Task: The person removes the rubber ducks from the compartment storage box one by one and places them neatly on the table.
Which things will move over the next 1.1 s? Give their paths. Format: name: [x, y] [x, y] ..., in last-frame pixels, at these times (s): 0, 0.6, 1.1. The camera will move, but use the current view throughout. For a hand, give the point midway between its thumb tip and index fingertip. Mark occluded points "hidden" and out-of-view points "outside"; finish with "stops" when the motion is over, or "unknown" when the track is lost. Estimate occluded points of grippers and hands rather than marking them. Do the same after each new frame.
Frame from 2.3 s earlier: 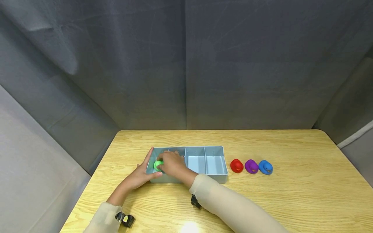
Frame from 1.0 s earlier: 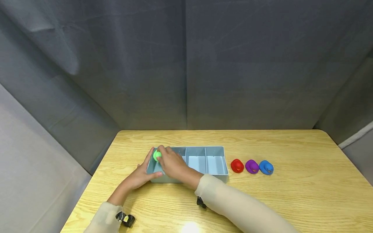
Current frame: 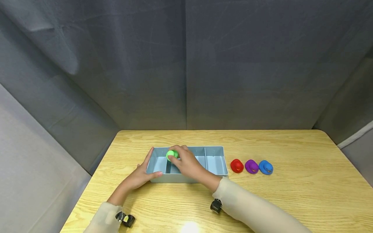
green rubber duck: [172, 155] [182, 156] [189, 157]
right hand: [174, 153] [183, 156] [191, 157]

